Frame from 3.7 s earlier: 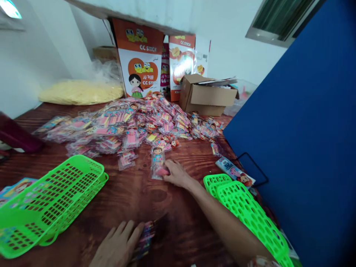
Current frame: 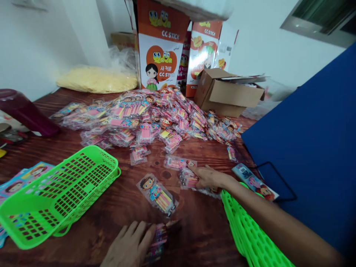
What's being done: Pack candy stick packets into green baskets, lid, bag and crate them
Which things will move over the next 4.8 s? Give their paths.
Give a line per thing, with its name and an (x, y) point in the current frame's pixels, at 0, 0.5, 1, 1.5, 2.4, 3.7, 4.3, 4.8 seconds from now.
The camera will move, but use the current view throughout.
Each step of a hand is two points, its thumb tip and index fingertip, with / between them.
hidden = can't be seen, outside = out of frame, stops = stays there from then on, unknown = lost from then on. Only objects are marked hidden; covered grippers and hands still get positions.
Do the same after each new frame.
green plastic basket: (60, 195) (60, 195) (60, 195) (60, 195) (67, 192) (84, 225) (79, 212) (41, 208)
stack of candy stick packets: (158, 240) (158, 244) outside outside outside (66, 236) (59, 210) (59, 210)
pink candy stick packets: (192, 179) (176, 170) (143, 209) hidden hidden hidden hidden hidden
left hand: (137, 260)/(154, 230) (139, 260)/(155, 226) outside/(151, 257) outside/(144, 251) (41, 228)/(8, 219) outside/(24, 237) (52, 258)/(48, 248) (112, 214)/(113, 204)
right hand: (199, 186)/(188, 170) (180, 178)/(179, 164) (150, 222)/(149, 199) (149, 246)/(140, 234) outside/(136, 232) (85, 247)/(81, 205) (124, 166)/(121, 161) (142, 129)/(154, 123)

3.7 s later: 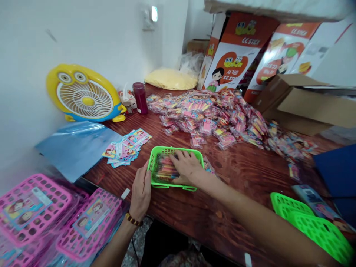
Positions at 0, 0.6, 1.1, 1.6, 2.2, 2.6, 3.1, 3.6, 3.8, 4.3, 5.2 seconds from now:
green plastic basket: (176, 168) (166, 161) (158, 149) stops
stack of candy stick packets: (171, 168) (173, 152) stops
stack of candy stick packets: hidden hidden hidden hidden hidden hidden (230, 195) (226, 203) (219, 208) (216, 208) (243, 196)
candy stick packet with cartoon boy: (209, 168) (209, 168) (209, 168) (217, 175) (220, 174) stops
left hand: (149, 171)/(151, 160) (159, 177)/(156, 171) (188, 169)/(192, 163) (205, 163)/(207, 156) (241, 165)/(242, 153) (241, 186)/(247, 169) (219, 197)/(221, 189) (216, 202)/(215, 202) (211, 204)/(213, 202) (209, 206)/(210, 206) (228, 191)/(236, 180)
right hand: (173, 181)/(170, 157) (200, 142)/(196, 139) (203, 121)/(213, 118) (216, 138)/(220, 133) (240, 184)/(238, 173) (251, 182)/(249, 169) (245, 182)/(247, 170) (236, 208)/(228, 196) (226, 209)/(222, 208) (226, 207)/(222, 205) (257, 212)/(250, 205)

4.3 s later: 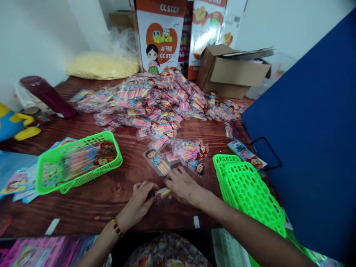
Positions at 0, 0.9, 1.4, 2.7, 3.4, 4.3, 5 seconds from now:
stack of candy stick packets: (164, 193) (188, 170) (186, 176) (179, 194) (179, 200) stops
left hand: (156, 194)/(158, 193) (177, 171)/(182, 158) (173, 176)/(171, 160) (170, 196)/(172, 196) (168, 203)/(173, 198) stops
right hand: (172, 188)/(170, 187) (200, 179)/(194, 176) (189, 181)/(190, 175) (192, 153)/(193, 145) (193, 152)/(193, 144) (199, 170)/(193, 166) (196, 163)/(193, 150)

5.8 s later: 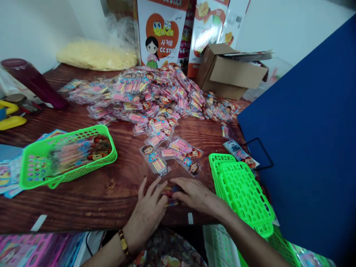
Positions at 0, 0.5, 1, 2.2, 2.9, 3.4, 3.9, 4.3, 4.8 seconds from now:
stack of candy stick packets: (171, 195) (179, 201) (178, 200) (178, 201) (178, 200) (178, 201) (176, 206) (175, 210) (168, 202)
pink candy stick packet with cartoon girl: (185, 149) (181, 145) (193, 141) (182, 142) (183, 146) (177, 157) (171, 169) (121, 178) (133, 171)
left hand: (165, 203)/(167, 202) (164, 205)/(173, 194) (164, 206)/(173, 195) (167, 207)/(173, 193) (166, 207)/(172, 193) (166, 208)/(172, 191) (166, 208)/(172, 192) (167, 211)/(171, 197) (157, 204)/(162, 186)
right hand: (176, 195)/(168, 187) (185, 148)/(189, 144) (193, 140)/(196, 141) (181, 148)/(179, 142) (180, 149)/(182, 143) (179, 163)/(183, 155) (176, 174)/(174, 168) (134, 179)/(133, 170) (142, 172)/(139, 164)

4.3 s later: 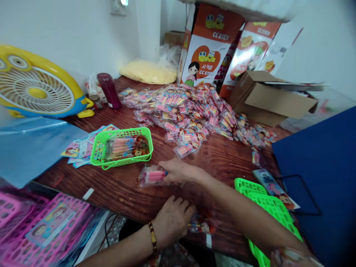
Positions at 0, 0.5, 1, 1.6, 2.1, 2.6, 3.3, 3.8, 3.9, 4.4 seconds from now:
stack of candy stick packets: (196, 224) (190, 214) (191, 207) (189, 205) (188, 202) (186, 204) (182, 192) stops
pink candy stick packet with cartoon girl: (157, 176) (164, 173) (184, 151) (178, 181) hidden hidden hidden hidden hidden hidden
left hand: (188, 222)/(194, 209) (180, 211)/(186, 196) (180, 210)/(187, 193) (180, 209)/(185, 198) (178, 207)/(185, 182) (177, 205)/(187, 181) (168, 199)/(179, 181) stops
right hand: (165, 180)/(164, 172) (170, 176)/(168, 168) (189, 154)/(184, 147) (184, 188)/(179, 175) (192, 205)/(185, 188) (188, 207)/(186, 189) (191, 148)/(192, 141) (191, 152)/(189, 144) (188, 154)/(187, 146) (193, 149)/(188, 141)

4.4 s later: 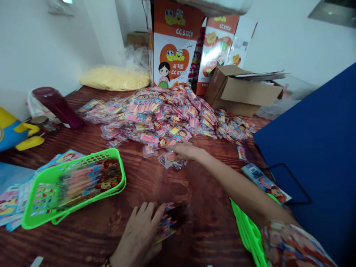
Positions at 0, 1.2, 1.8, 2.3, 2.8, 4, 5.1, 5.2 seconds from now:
green plastic basket: (75, 188) (75, 188) (75, 188) (75, 188) (90, 181) (138, 217) stops
stack of candy stick packets: (169, 220) (169, 221) (164, 226) (153, 235) (156, 217) hidden (129, 205) (129, 205)
left hand: (153, 235)/(165, 205) (158, 238)/(164, 207) (161, 238)/(158, 209) (148, 238)/(149, 209) (71, 171)/(77, 167) (133, 249)/(123, 242) (116, 245)/(114, 242) (120, 234)/(122, 233)
right hand: (177, 160)/(170, 152) (173, 181)/(172, 170) (165, 228)/(155, 209) (163, 229)/(154, 206) (166, 231)/(161, 208) unknown

